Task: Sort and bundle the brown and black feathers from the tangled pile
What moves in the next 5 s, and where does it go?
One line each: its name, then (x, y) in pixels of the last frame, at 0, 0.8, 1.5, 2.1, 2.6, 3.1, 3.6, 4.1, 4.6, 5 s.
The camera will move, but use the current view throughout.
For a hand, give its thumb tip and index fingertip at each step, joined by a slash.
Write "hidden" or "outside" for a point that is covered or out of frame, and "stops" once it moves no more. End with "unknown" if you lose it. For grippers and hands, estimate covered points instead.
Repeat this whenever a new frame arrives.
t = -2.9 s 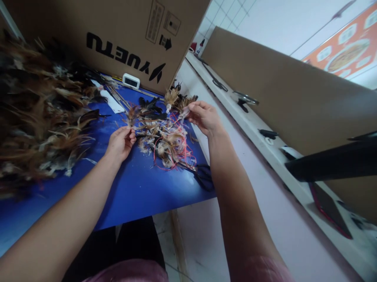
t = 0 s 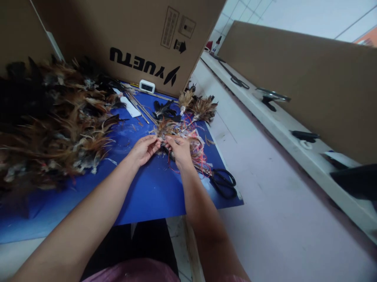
small brown feather bundle: (163, 131) (158, 121) (143, 115) (157, 127) (163, 131) (160, 130) (161, 131) (161, 132) (160, 135) (160, 135)
left hand: (157, 138)/(157, 138) (150, 133)/(150, 133) (140, 128)/(139, 128) (154, 132)/(153, 135) (159, 134)/(157, 139) (156, 134)/(155, 139) (156, 136)/(156, 139) stops
right hand: (166, 136)/(165, 137) (170, 136)/(168, 138) (159, 146)/(160, 148) (176, 136)/(178, 137) (168, 133)/(168, 133) (164, 137)/(163, 135) (165, 138)/(162, 136) (165, 136)/(163, 133) (164, 138)/(159, 136) (164, 138)/(159, 136)

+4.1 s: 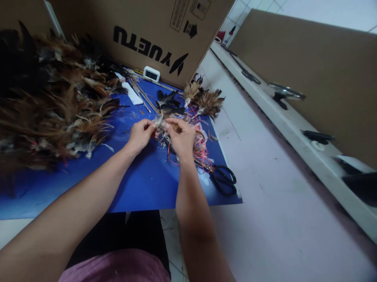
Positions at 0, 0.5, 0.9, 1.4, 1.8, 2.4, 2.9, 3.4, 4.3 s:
right hand: (166, 125)/(164, 121) (165, 127)/(161, 124) (165, 127)/(160, 125) (163, 127)/(158, 127) (164, 128)/(158, 126) (166, 125)/(161, 123) (165, 126)/(163, 129) stops

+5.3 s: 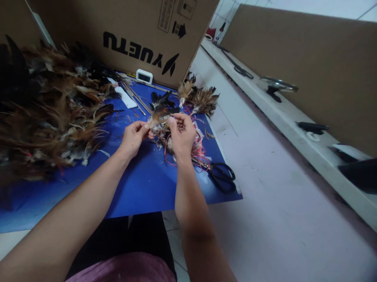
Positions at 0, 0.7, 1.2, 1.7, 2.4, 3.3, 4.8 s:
small brown feather bundle: (158, 118) (140, 108) (131, 103) (142, 113) (145, 112) (159, 129) (159, 126)
left hand: (152, 124)/(150, 129) (138, 122)/(137, 121) (131, 117)/(129, 116) (142, 123)/(140, 124) (139, 120)/(139, 124) (156, 134)/(155, 139) (156, 135)/(156, 139)
right hand: (170, 119)/(172, 116) (149, 140)/(152, 121) (148, 135)/(146, 132) (154, 125)/(153, 126) (143, 139)/(141, 144) (162, 120)/(161, 123) (159, 127)/(163, 130)

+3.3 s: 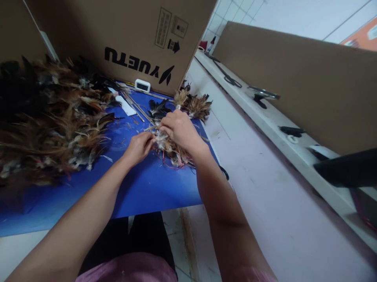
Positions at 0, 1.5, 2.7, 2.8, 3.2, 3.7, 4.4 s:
small brown feather bundle: (158, 135) (159, 132) (159, 131) (159, 131) (158, 131) (160, 134) (166, 137)
left hand: (156, 140)/(155, 144) (156, 140)/(156, 144) (150, 133)/(150, 136) (148, 133)/(149, 137) (147, 134)/(148, 137) (150, 136)/(152, 139) (154, 140)/(158, 139)
right hand: (161, 127)/(161, 130) (159, 133)/(163, 136) (155, 136)/(157, 140) (153, 137)/(154, 140) (152, 139)/(157, 135) (154, 136)/(154, 137) (163, 140)/(167, 143)

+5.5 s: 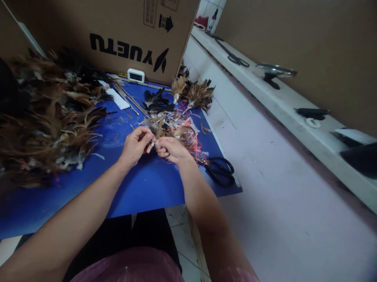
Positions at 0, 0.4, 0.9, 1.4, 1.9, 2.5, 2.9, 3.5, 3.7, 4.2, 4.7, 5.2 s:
small brown feather bundle: (158, 135) (156, 135) (157, 136) (155, 137) (157, 141) (157, 143) (157, 144) (155, 143) stops
left hand: (154, 134)/(152, 137) (152, 133)/(150, 137) (156, 137)/(153, 138) (154, 136)/(144, 133) (159, 139)/(153, 140) (157, 142)/(151, 141) (158, 144)/(154, 145) (157, 139)/(152, 142) (156, 138)/(151, 140) (155, 141)/(149, 141) stops
right hand: (154, 144)/(159, 144) (153, 143)/(157, 145) (158, 142)/(159, 137) (156, 139)/(166, 137) (157, 135)/(167, 135) (157, 137)/(163, 137) (157, 138)/(160, 138) (156, 140)/(153, 142) (155, 140)/(153, 142) (153, 143)/(152, 146) (156, 145)/(150, 139) (154, 144)/(151, 142)

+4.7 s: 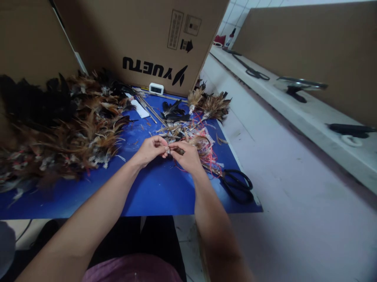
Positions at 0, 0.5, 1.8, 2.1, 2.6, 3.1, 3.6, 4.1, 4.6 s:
left hand: (173, 149)/(167, 146) (173, 150)/(165, 145) (170, 145)/(164, 141) (171, 146)/(164, 141) (169, 146)/(164, 142) (171, 145)/(164, 142) (170, 143)/(161, 140) (168, 142)/(160, 139) (172, 142)/(168, 140)
right hand: (172, 151)/(167, 146) (171, 151)/(168, 149) (170, 146)/(173, 142) (170, 147)/(174, 142) (170, 147)/(177, 144) (172, 145)/(179, 143) (175, 144)/(181, 143) (176, 143)/(183, 143) (175, 145)/(179, 143)

